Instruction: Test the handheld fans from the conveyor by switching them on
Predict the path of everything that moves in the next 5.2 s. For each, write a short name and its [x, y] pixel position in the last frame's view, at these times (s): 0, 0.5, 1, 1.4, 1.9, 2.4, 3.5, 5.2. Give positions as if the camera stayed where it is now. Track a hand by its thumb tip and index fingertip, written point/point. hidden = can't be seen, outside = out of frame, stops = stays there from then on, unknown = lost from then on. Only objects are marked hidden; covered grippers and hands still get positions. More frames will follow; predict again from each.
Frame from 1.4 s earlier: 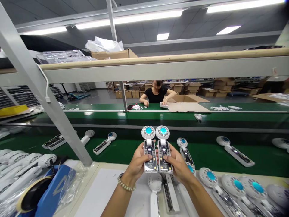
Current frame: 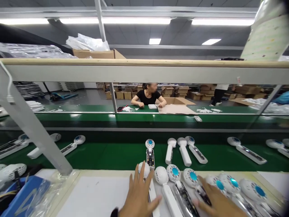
bunch of white handheld fans: [172, 192] outside [97, 154] [92, 149] stops
white handheld fan: [150, 154] [150, 154] [150, 154] [117, 149] [113, 155] [111, 158] [120, 172] hidden
white handheld fan: [196, 149] [196, 149] [196, 149] [165, 148] [163, 156] [167, 162] [138, 167] hidden
right hand: [196, 194]/[196, 175] outside/[143, 185] [110, 156]/[118, 142] [167, 143]/[170, 144] [163, 154]/[164, 154] [166, 156]/[164, 153] [151, 171]/[152, 161] unknown

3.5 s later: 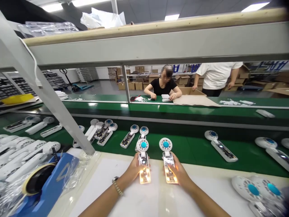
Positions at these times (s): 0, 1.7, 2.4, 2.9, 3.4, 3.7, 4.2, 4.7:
white handheld fan: [144, 162] hidden hidden [143, 169] [131, 131] [114, 132] stops
white handheld fan: [168, 161] hidden hidden [181, 173] [204, 140] stops
white handheld fan: [221, 146] [221, 146] [221, 146] [221, 146] [221, 146] [161, 138] [154, 155] [153, 158]
white handheld fan: [273, 152] [273, 152] [273, 152] [273, 152] [273, 152] [208, 146] [193, 159] [186, 161]

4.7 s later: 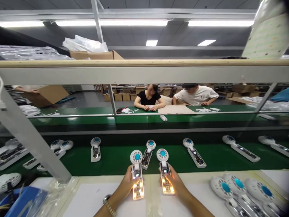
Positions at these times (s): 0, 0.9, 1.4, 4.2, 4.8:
white handheld fan: [137, 175] [137, 176] [138, 176] [78, 156] [78, 156]
white handheld fan: [165, 172] [163, 174] [163, 174] [122, 158] [122, 158]
white handheld fan: [194, 153] [194, 153] [194, 153] [136, 174] [138, 177]
white handheld fan: [240, 148] [240, 148] [240, 148] [150, 175] [151, 174]
right hand: [164, 172]/[162, 166] [164, 177]/[164, 164] [164, 178]/[163, 164] [152, 175]/[151, 168] [152, 176]/[152, 167]

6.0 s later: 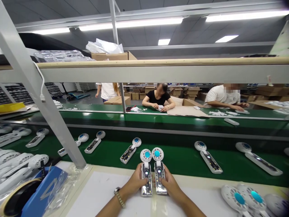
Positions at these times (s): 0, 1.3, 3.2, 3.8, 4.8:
white handheld fan: [146, 172] [140, 146] [84, 160] stops
white handheld fan: [159, 171] [143, 158] stops
white handheld fan: [208, 157] [208, 157] [97, 200] [118, 186] [118, 183]
white handheld fan: [257, 159] [257, 159] hidden [153, 174] [152, 174]
left hand: [150, 180]/[148, 165] [136, 140]/[130, 136] [134, 182]/[131, 171] [134, 179]/[133, 169] [136, 184]/[133, 171]
right hand: [159, 176]/[159, 163] [183, 158]/[182, 149] unknown

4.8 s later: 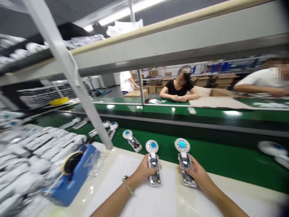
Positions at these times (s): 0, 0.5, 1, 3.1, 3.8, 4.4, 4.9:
white handheld fan: [154, 163] [147, 168] [152, 168] [142, 127] stops
white handheld fan: [185, 162] [187, 162] [190, 162] [170, 132] stops
white handheld fan: [275, 154] [275, 154] [275, 154] [233, 149] [196, 149] [191, 146] [184, 149]
white handheld fan: hidden hidden hidden [261, 137] [217, 147] [205, 143] [196, 147]
left hand: [160, 170]/[157, 158] [160, 177]/[156, 161] [153, 155]/[158, 159] [214, 148]/[212, 148] [178, 156]/[177, 147] [179, 158]/[178, 148] [181, 160]/[178, 148]

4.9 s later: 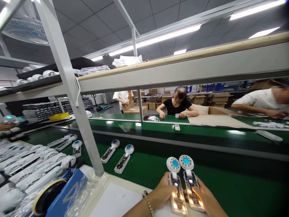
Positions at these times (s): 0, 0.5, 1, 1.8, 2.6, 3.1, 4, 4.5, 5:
white handheld fan: [176, 185] [176, 185] [177, 184] [176, 185] [176, 185] [176, 185] [163, 193] [146, 155] [133, 161]
white handheld fan: [191, 182] [193, 182] [194, 181] [193, 183] [193, 183] [193, 185] outside [245, 196] [245, 196]
white handheld fan: outside outside outside outside outside outside outside outside [184, 172]
white handheld fan: hidden hidden hidden hidden hidden hidden outside outside [285, 200]
left hand: [181, 193]/[178, 176] [181, 193]/[178, 176] [181, 191]/[178, 176] [179, 193]/[178, 177] [182, 195]/[178, 177] [177, 197]/[178, 177] [161, 172]/[169, 192] [163, 155]/[160, 152] [194, 182]/[187, 170]
right hand: [193, 182]/[187, 173] [193, 181]/[188, 171] [192, 181]/[188, 171] [191, 184]/[189, 172] [192, 186]/[189, 173] [192, 187]/[190, 173] [222, 192]/[208, 204] [259, 169]/[260, 169] [264, 187]/[269, 189]

